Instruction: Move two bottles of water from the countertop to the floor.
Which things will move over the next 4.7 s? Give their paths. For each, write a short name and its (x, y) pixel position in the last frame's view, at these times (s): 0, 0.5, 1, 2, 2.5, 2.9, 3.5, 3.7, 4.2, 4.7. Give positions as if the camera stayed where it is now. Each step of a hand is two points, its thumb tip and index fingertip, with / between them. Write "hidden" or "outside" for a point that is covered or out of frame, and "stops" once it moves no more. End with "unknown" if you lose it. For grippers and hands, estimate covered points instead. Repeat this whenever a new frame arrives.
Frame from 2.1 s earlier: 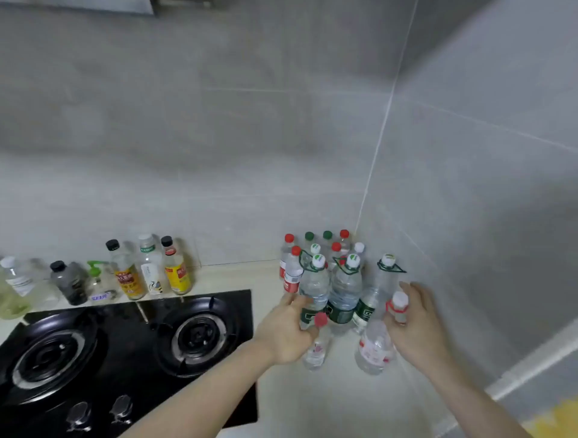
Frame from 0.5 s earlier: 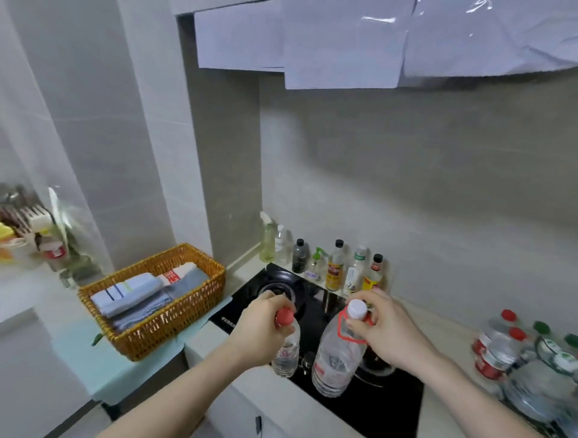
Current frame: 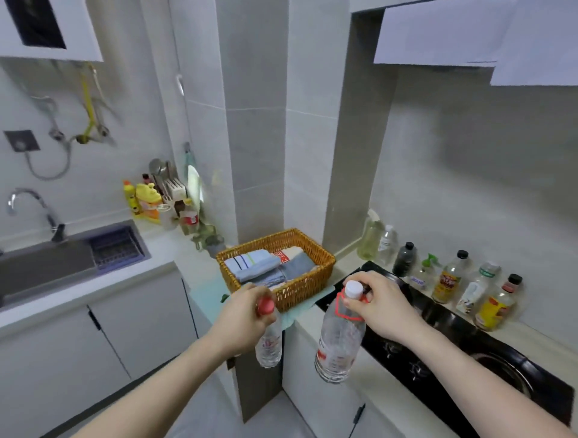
small clear bottle with pink-red cap: (269, 339) (138, 341) outside outside outside outside outside outside outside outside
large clear bottle with white cap and red handle: (340, 337) (196, 316) (24, 350) outside outside outside outside outside outside outside
left hand: (275, 315)/(276, 303) (131, 320)/(130, 308) outside outside outside outside outside outside outside outside
right hand: (346, 302)/(343, 287) (192, 284)/(189, 270) (5, 324)/outside outside outside outside outside outside outside outside

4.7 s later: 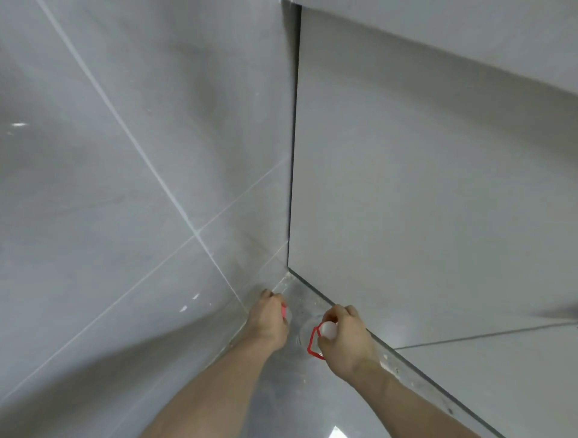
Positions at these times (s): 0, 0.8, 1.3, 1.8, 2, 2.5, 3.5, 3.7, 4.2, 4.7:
small clear bottle with pink-red cap: (286, 314) (281, 306) (273, 314) (273, 314) (273, 314) hidden hidden hidden hidden hidden
large clear bottle with white cap and red handle: (316, 336) (304, 319) (305, 329) (305, 329) (305, 329) hidden hidden hidden hidden hidden
left hand: (281, 316)/(284, 306) (271, 313)/(280, 304) outside/(264, 372) unknown
right hand: (330, 333)/(323, 323) (306, 321)/(307, 302) outside/(434, 380) unknown

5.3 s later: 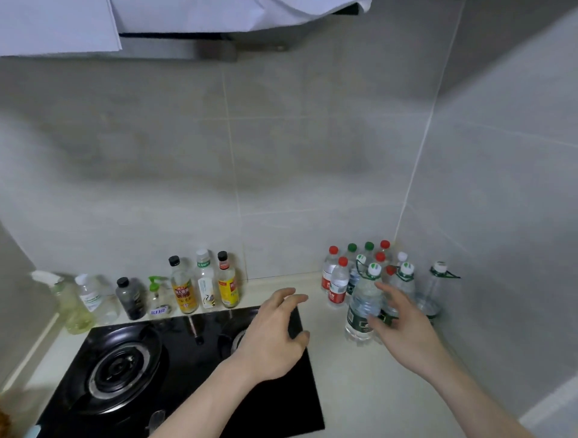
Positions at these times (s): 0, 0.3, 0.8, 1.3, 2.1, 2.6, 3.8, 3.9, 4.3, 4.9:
large green-label water bottle: (365, 305) (365, 305) (367, 310) (367, 311) (358, 308) (354, 319) outside outside hidden hidden
large green-label water bottle: (398, 291) (398, 291) (394, 307) (393, 307) (394, 305) (396, 317) outside outside outside hidden
left hand: (307, 332)/(308, 294) (370, 298)/(363, 268) (384, 280)/(377, 258) (382, 271)/(370, 265) (349, 280)/(361, 268) (361, 283)/(356, 286) unknown
right hand: (368, 317)/(374, 285) (405, 290)/(412, 261) (397, 283)/(401, 260) (400, 274)/(404, 268) (402, 263)/(421, 276) (402, 272)/(419, 277) outside outside unknown

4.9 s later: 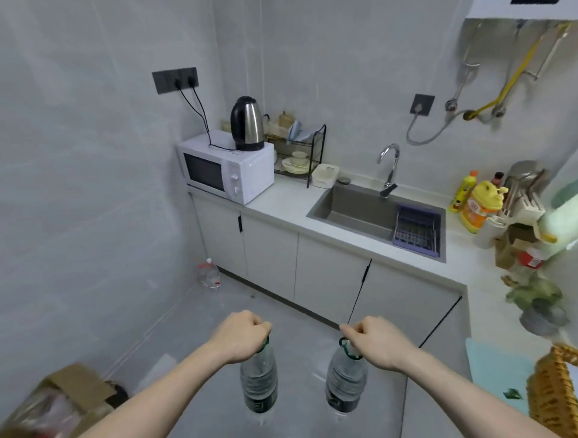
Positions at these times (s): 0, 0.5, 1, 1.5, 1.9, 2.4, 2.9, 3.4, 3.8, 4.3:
large green-label water bottle: (259, 379) (190, 281) (179, 239) (160, 223) (167, 226) (178, 250) (180, 254) (183, 251) stops
large green-label water bottle: (346, 379) (249, 279) (219, 232) (191, 216) (195, 224) (197, 240) (192, 252) (192, 257) stops
left hand: (261, 327)/(249, 339) (195, 266)/(184, 267) (172, 237)/(167, 239) (159, 229)/(158, 231) (165, 235)/(162, 239) (174, 258)/(175, 262) (180, 262)/(179, 262) (182, 262)/(182, 260) (185, 264)/(186, 265) (187, 263)/(188, 262)
right hand: (342, 323)/(371, 345) (258, 254)/(274, 261) (221, 225)/(232, 226) (204, 217)/(207, 218) (201, 225)/(203, 234) (206, 250)/(205, 250) (200, 259)/(199, 261) (196, 266)/(195, 270) (196, 268)/(196, 272) (195, 269)/(193, 267)

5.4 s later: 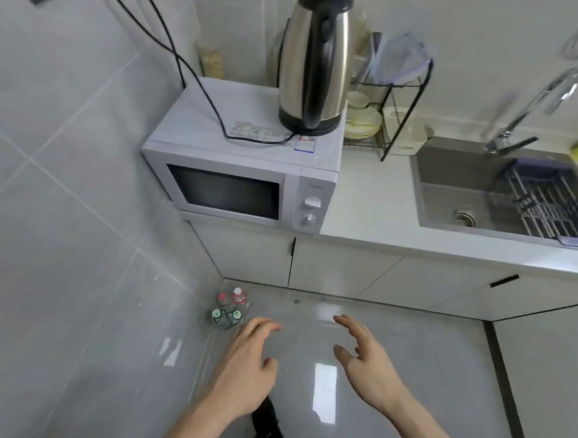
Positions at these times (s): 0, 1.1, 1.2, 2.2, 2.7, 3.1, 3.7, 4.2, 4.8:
left hand: (269, 356)/(282, 323) outside unknown

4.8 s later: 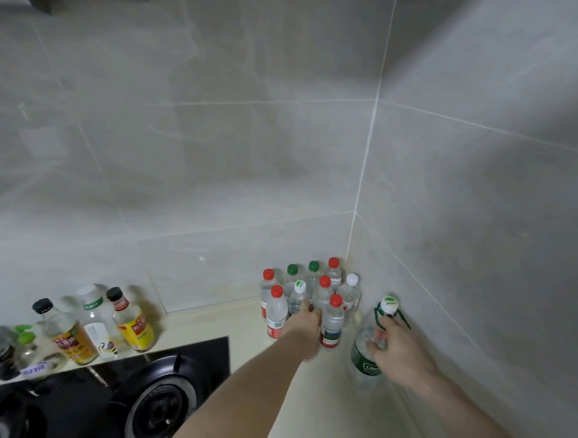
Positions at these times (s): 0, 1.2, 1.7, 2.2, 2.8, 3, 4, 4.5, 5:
large green-label water bottle: (372, 347) outside outside hidden hidden hidden hidden hidden hidden
small red-label water bottle with red cap: (310, 339) outside hidden hidden hidden hidden hidden hidden hidden
left hand: (309, 340)/(317, 312) outside unknown
right hand: (371, 338)/(379, 340) outside unknown

